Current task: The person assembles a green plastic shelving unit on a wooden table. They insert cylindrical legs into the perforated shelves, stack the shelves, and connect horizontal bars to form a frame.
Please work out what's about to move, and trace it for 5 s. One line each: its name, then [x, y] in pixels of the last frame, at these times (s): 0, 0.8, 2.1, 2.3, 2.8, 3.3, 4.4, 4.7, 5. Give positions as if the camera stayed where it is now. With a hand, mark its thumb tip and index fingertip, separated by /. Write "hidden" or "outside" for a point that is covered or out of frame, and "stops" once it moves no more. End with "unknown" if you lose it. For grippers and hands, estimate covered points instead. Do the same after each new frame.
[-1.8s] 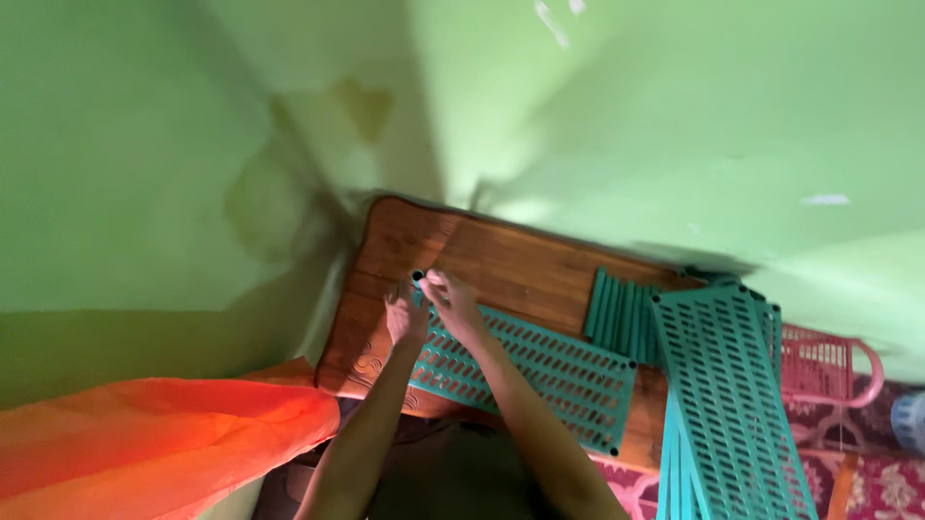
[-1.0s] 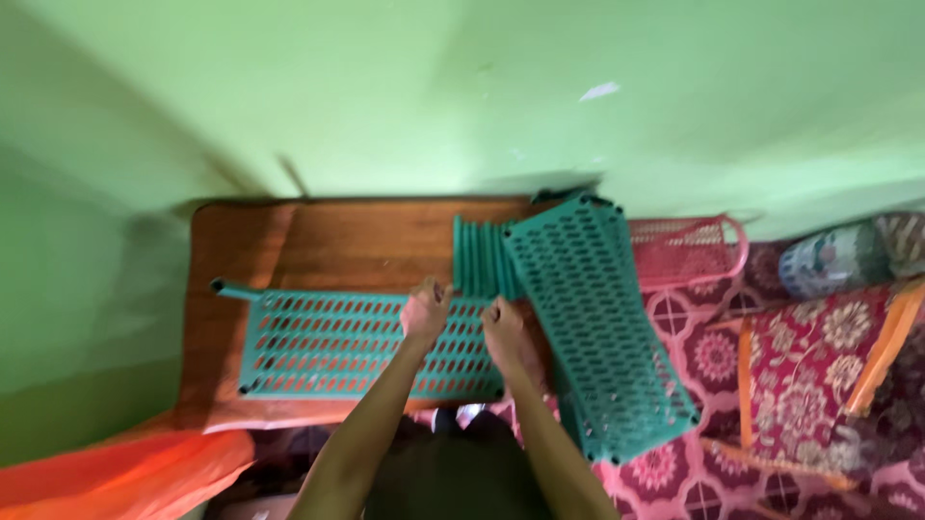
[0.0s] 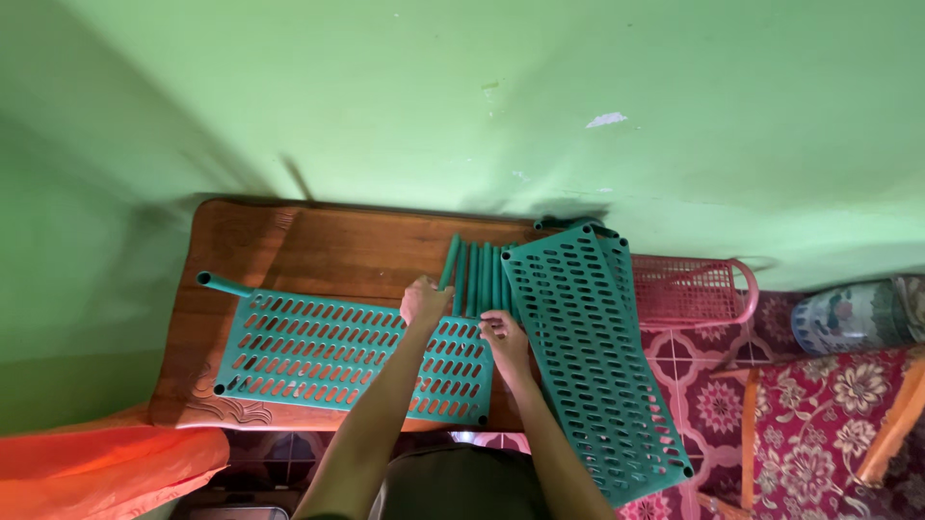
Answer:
green plastic tube leg: [449, 264] [462, 334] [516, 343] [519, 340] [518, 342] [504, 350] [502, 323] stops
left hand: [450, 292]/[435, 288] [475, 337]/[462, 321] [510, 344]/[509, 328] [513, 346]/[511, 329] [513, 352]/[511, 334] [503, 353]/[497, 337] [465, 319]/[445, 307] [468, 303]/[446, 293] [443, 291]/[437, 284]
right hand: [481, 324]/[483, 318] [473, 340]/[474, 323] [510, 334]/[514, 323] [513, 334]/[517, 323] [516, 337]/[518, 330] [506, 339]/[506, 336] [500, 349]/[520, 334] [497, 346]/[513, 336] [496, 346]/[507, 346]

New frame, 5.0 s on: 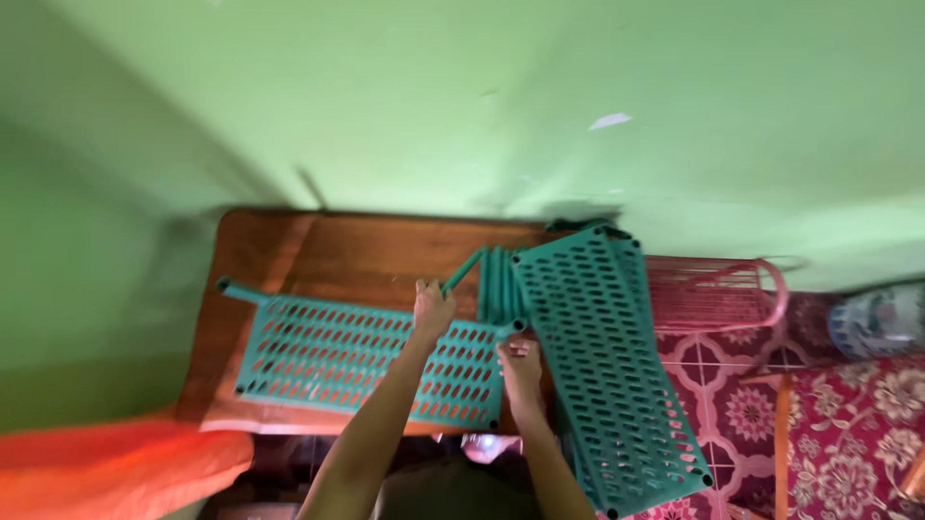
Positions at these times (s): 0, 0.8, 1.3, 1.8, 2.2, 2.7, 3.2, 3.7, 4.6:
green plastic tube leg: [461, 272] [294, 369] [151, 422] [152, 411] [143, 429] [162, 416] [182, 407] [203, 395] [206, 383]
left hand: [448, 289]/[442, 282] [323, 357]/[291, 334] [222, 412]/[205, 397] [214, 418]/[208, 394] [212, 416]/[203, 399] [229, 398]/[218, 391] [237, 395]/[226, 388] [251, 388]/[242, 390] [247, 379]/[240, 375]
right hand: [500, 344]/[511, 345] [327, 357]/[325, 340] [181, 405]/[182, 388] [168, 403]/[170, 387] [161, 427]/[156, 413] [154, 420]/[150, 402] [168, 412]/[160, 400] [181, 404]/[177, 391] [172, 394]/[166, 380]

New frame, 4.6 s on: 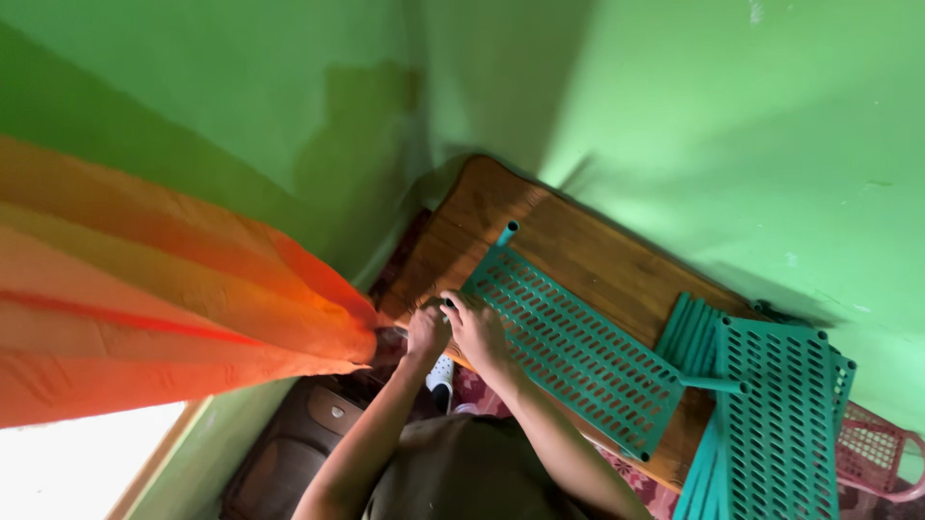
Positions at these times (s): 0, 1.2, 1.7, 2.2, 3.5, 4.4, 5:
green plastic tube leg: [445, 308] [419, 318] stops
green plastic tube leg: hidden [674, 341] [668, 343] [675, 359] outside [637, 517] [639, 504]
left hand: [448, 317]/[442, 310] [660, 384]/[651, 367] [666, 392]/[655, 373] [665, 358]/[655, 351] [608, 518]/[631, 503] [613, 517]/[626, 492] [617, 498]/[617, 486]
right hand: [444, 308]/[447, 295] [758, 438]/[755, 443] [731, 453]/[725, 447] [708, 439]/[702, 433] outside outside outside

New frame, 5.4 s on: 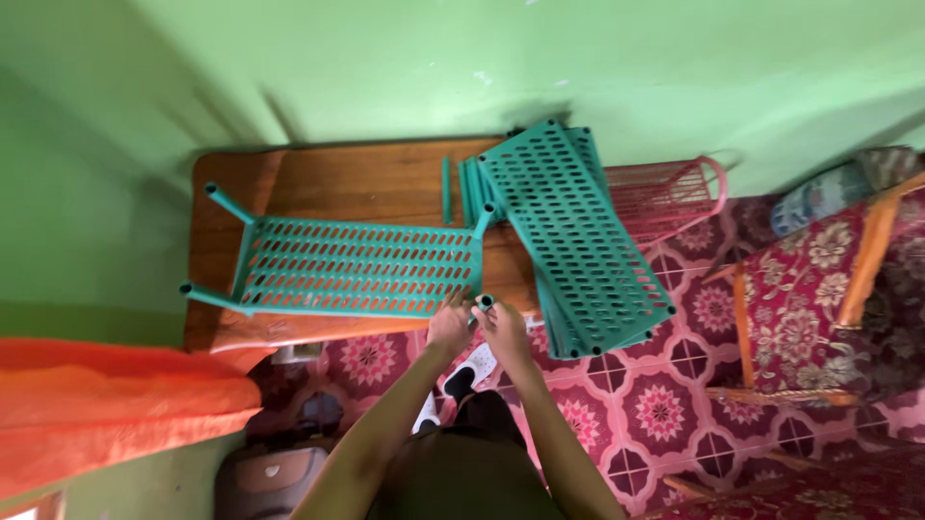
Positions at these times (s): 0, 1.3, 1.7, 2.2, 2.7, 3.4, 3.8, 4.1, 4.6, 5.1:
green perforated shelf: [361, 267] [325, 235] [318, 264] stops
green plastic tube leg: [480, 309] [442, 252] stops
green perforated shelf: [572, 235] [572, 235] [572, 235] [562, 235] [551, 202] [342, 190] [265, 202] [270, 211] [285, 214] [291, 205]
left hand: [475, 319]/[473, 297] [451, 260]/[433, 247] [522, 247]/[532, 259] [532, 238]/[540, 242] [519, 233]/[524, 226] [332, 251]/[338, 241] [256, 253]/[261, 246] [260, 251]/[264, 243] [257, 262]/[250, 254] [158, 259]/[124, 270]
right hand: [473, 309]/[481, 300] [460, 250]/[464, 239] [545, 247]/[543, 246] [567, 248]/[564, 247] [542, 284]/[538, 280] [426, 265]/[406, 262] [343, 240]/[340, 232] [340, 232]/[337, 226] [362, 232]/[366, 232] [353, 220]/[368, 232]

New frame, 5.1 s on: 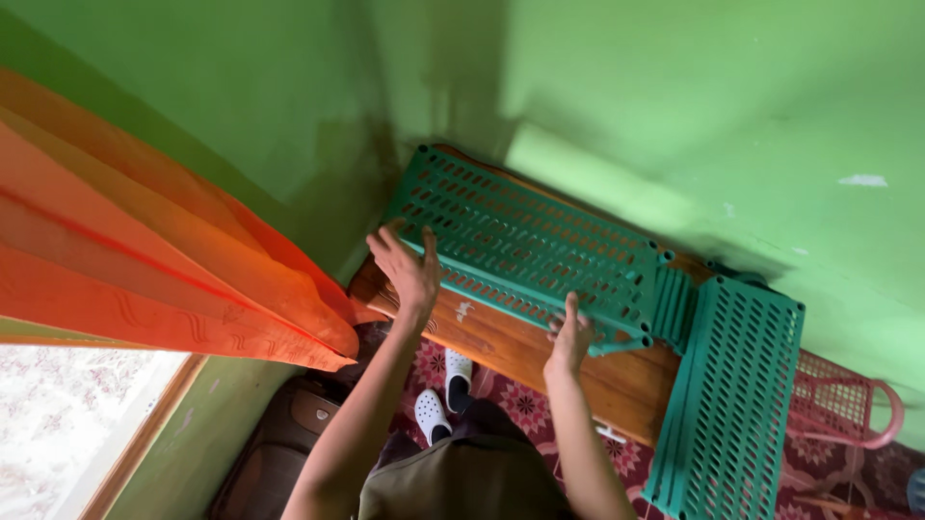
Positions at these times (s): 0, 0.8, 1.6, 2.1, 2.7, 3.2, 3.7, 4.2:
green perforated shelf: [523, 243] [538, 266] [550, 265] [551, 270] [558, 283] [545, 279] [539, 275] [547, 267]
left hand: [427, 231]/[401, 223] [417, 206]/[394, 189] [412, 187]/[405, 192] [420, 176]/[412, 187] [441, 176]/[397, 154] [434, 180]/[437, 188] [386, 248]/[394, 247] [394, 251]/[411, 249]
right hand: [571, 295]/[569, 308] [445, 177]/[456, 167] [453, 161]/[471, 185] [455, 166]/[475, 194] [463, 170]/[478, 193] [462, 172]/[480, 197] [455, 174]/[473, 187] [390, 245]/[398, 231]

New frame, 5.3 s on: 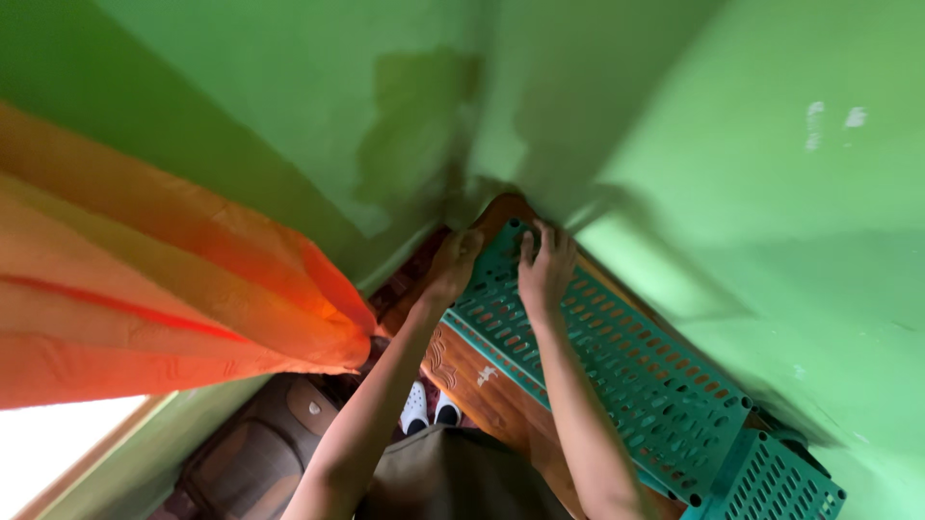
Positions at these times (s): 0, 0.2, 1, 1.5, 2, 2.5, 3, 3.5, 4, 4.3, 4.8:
green perforated shelf: [600, 358] [594, 360] [603, 357] [579, 355] [579, 355] [563, 333] [567, 342] [568, 346] [569, 351] [566, 341] [568, 348]
left hand: [478, 237]/[476, 234] [503, 225]/[501, 225] [518, 222]/[504, 225] [532, 290]/[526, 286] [602, 444]/[583, 441] [622, 502]/[621, 468] [634, 494]/[631, 473] [651, 501]/[642, 488] [652, 496]/[639, 488] [649, 496]/[609, 486] [737, 428]/[731, 416]
right hand: [529, 237]/[537, 224] [515, 228]/[525, 232] [522, 224]/[527, 225] [545, 302]/[553, 298] [634, 466]/[639, 464] [676, 476]/[673, 464] [673, 477]/[672, 458] [669, 485]/[673, 465] [671, 493]/[672, 464] [664, 485]/[666, 463] [687, 435]/[715, 423]

